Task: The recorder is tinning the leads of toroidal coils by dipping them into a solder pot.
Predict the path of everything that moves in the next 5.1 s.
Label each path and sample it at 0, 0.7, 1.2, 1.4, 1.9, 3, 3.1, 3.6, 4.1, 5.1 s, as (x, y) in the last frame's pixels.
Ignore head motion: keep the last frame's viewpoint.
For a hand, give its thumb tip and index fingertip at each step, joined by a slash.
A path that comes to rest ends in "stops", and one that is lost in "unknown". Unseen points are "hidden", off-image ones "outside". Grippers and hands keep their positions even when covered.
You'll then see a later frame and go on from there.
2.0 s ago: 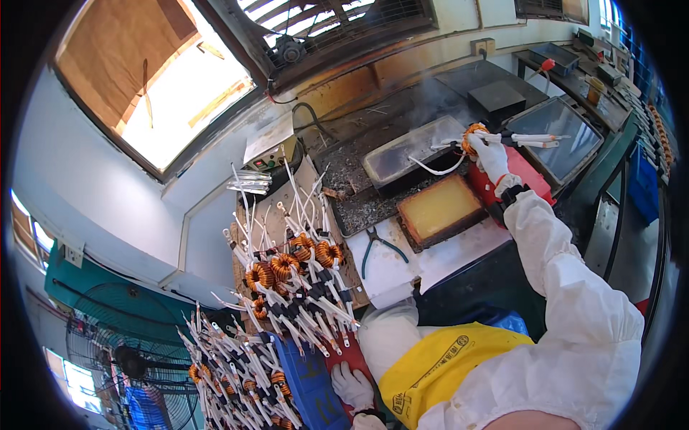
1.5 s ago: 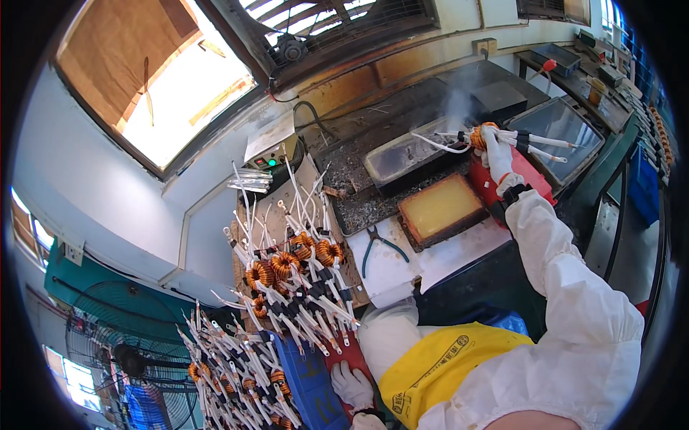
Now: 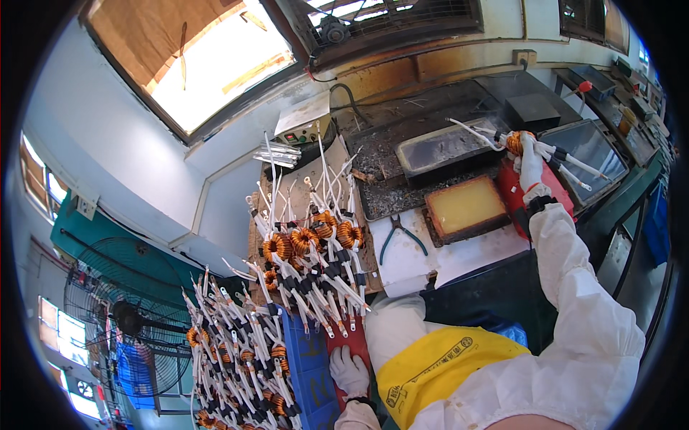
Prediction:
toroidal copper coil with white leads: (519, 143) (520, 142) (514, 132) (495, 133) (415, 191) (374, 228) (377, 224) (381, 224) (377, 225) (317, 216)
right hand: (524, 133)/(517, 139) (529, 130)/(519, 134) (527, 121)/(512, 125) (507, 125)/(485, 127) (430, 179)/(401, 181) (389, 217)/(379, 220) (386, 217)/(376, 221) (388, 215)/(371, 227) (378, 215)/(394, 219) (312, 222)/(332, 207)

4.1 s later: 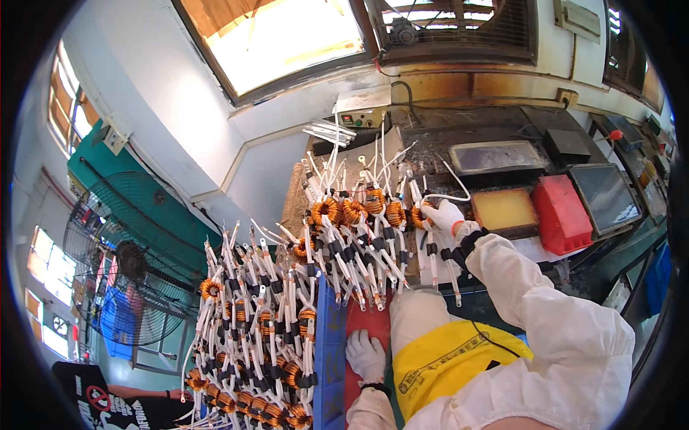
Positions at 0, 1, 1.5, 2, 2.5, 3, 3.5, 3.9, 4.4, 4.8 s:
toroidal copper coil with white leads: (422, 214) (377, 189) (364, 185) (367, 199) (372, 196) (373, 198) (374, 199) (375, 201) (372, 201) (369, 201)
left hand: (374, 339)/(365, 331) (377, 338)/(368, 331) (377, 337)/(368, 330) (375, 342)/(363, 332) (392, 259)/(381, 245) (395, 256)/(388, 233) (392, 258)/(388, 239) (399, 256)/(392, 242) (380, 284)/(369, 268) (294, 354)/(274, 340)
right hand: (423, 206)/(434, 214) (366, 195)/(384, 188) (357, 187)/(375, 182) (363, 197)/(379, 192) (401, 177)/(397, 189) (415, 143)/(405, 146) (416, 140)/(411, 141) (392, 141)/(396, 142) (260, 246)/(219, 256) (326, 263)/(343, 270)

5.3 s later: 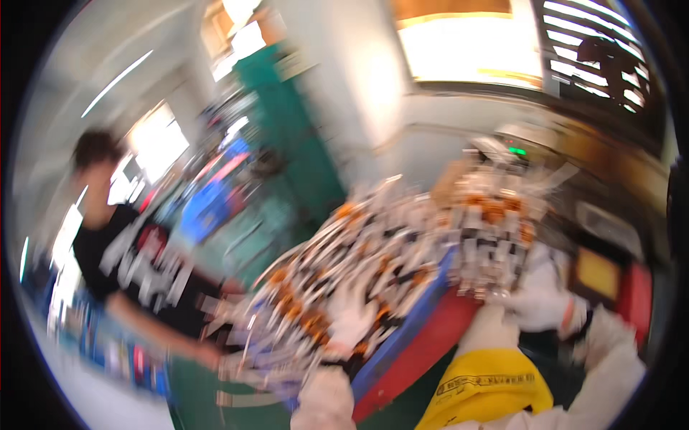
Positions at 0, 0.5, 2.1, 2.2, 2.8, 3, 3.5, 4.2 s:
left hand: (368, 303)/(366, 272) (355, 308)/(341, 279) (353, 314)/(341, 287) (353, 314)/(341, 287) (353, 315)/(342, 288) (352, 317)/(340, 290) (350, 321)/(338, 293) (354, 318)/(344, 290)
right hand: (507, 305)/(501, 287) (599, 106)/(593, 82) (505, 209)/(513, 216) (505, 210)/(513, 219) (504, 206)/(519, 195) (470, 228)/(479, 198) (458, 229)/(468, 202) (483, 226)/(497, 201)

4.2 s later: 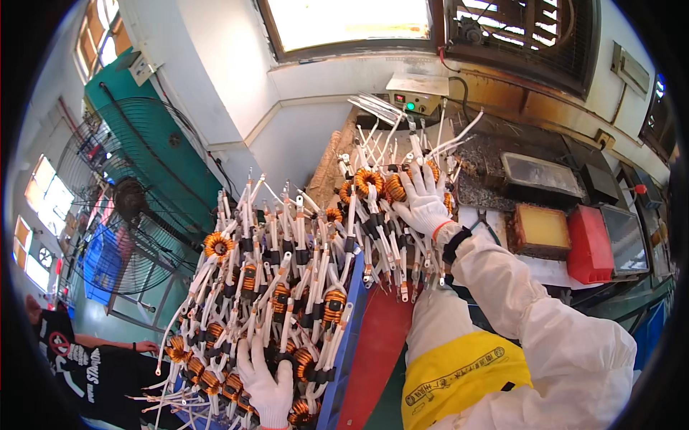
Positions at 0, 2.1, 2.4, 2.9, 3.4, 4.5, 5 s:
toroidal copper coil with white leads: (220, 246) (220, 246) (220, 246) (218, 251) (195, 238) (415, 376) (415, 397)
left hand: (282, 367)/(255, 341) (179, 317)/(177, 309) (201, 271)/(198, 267) (207, 240)/(196, 243) (190, 224)/(181, 234) (384, 389)/(381, 395) (386, 410)/(382, 415)
right hand: (394, 205)/(404, 172) (393, 367)/(380, 374) (350, 369)/(327, 353) (347, 372)/(322, 355) (343, 371)/(317, 355) (480, 280)/(455, 304) (484, 292)/(461, 310)

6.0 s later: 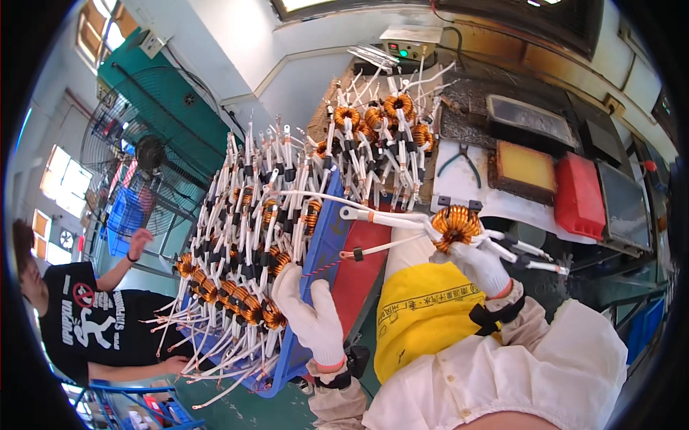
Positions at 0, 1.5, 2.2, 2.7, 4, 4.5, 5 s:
toroidal copper coil with white leads: (456, 228) (251, 247) stops
silver solder bar: hidden hidden hidden hidden (380, 48) (383, 14) (397, 73)
left hand: (314, 288)/(290, 270) (259, 274)/(234, 250) (331, 178)/(303, 145) (331, 199)/(302, 162) (330, 193)/(305, 162) (336, 185)/(307, 154) (346, 169)/(311, 140)
right hand: (451, 246)/(440, 228) (372, 244)/(365, 236) (438, 39)/(437, 38) (408, 52)/(408, 52) (403, 48)/(405, 51) (427, 4)/(432, 14) unknown

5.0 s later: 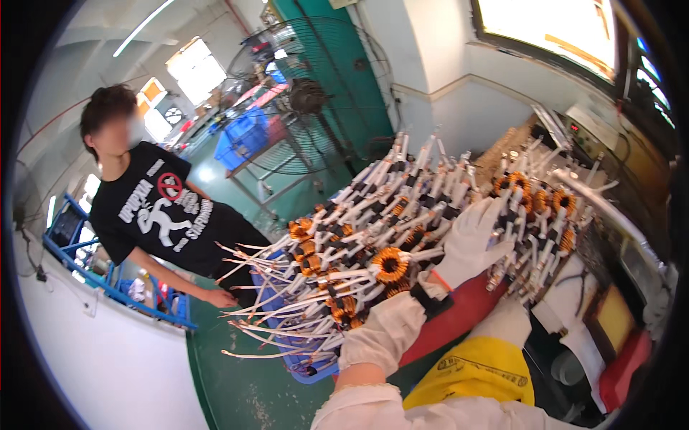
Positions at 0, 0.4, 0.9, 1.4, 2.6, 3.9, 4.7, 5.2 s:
silver solder bar: (583, 175) (548, 295) (521, 324) (529, 319) (519, 332) (522, 329) (519, 333) (518, 338)
left hand: (506, 242)/(496, 198) (503, 256)/(528, 272) (517, 308)/(514, 316) (522, 305)/(525, 307) (510, 298)/(513, 302) (514, 294)/(512, 303) (511, 289)/(511, 301) (511, 297)/(511, 304)

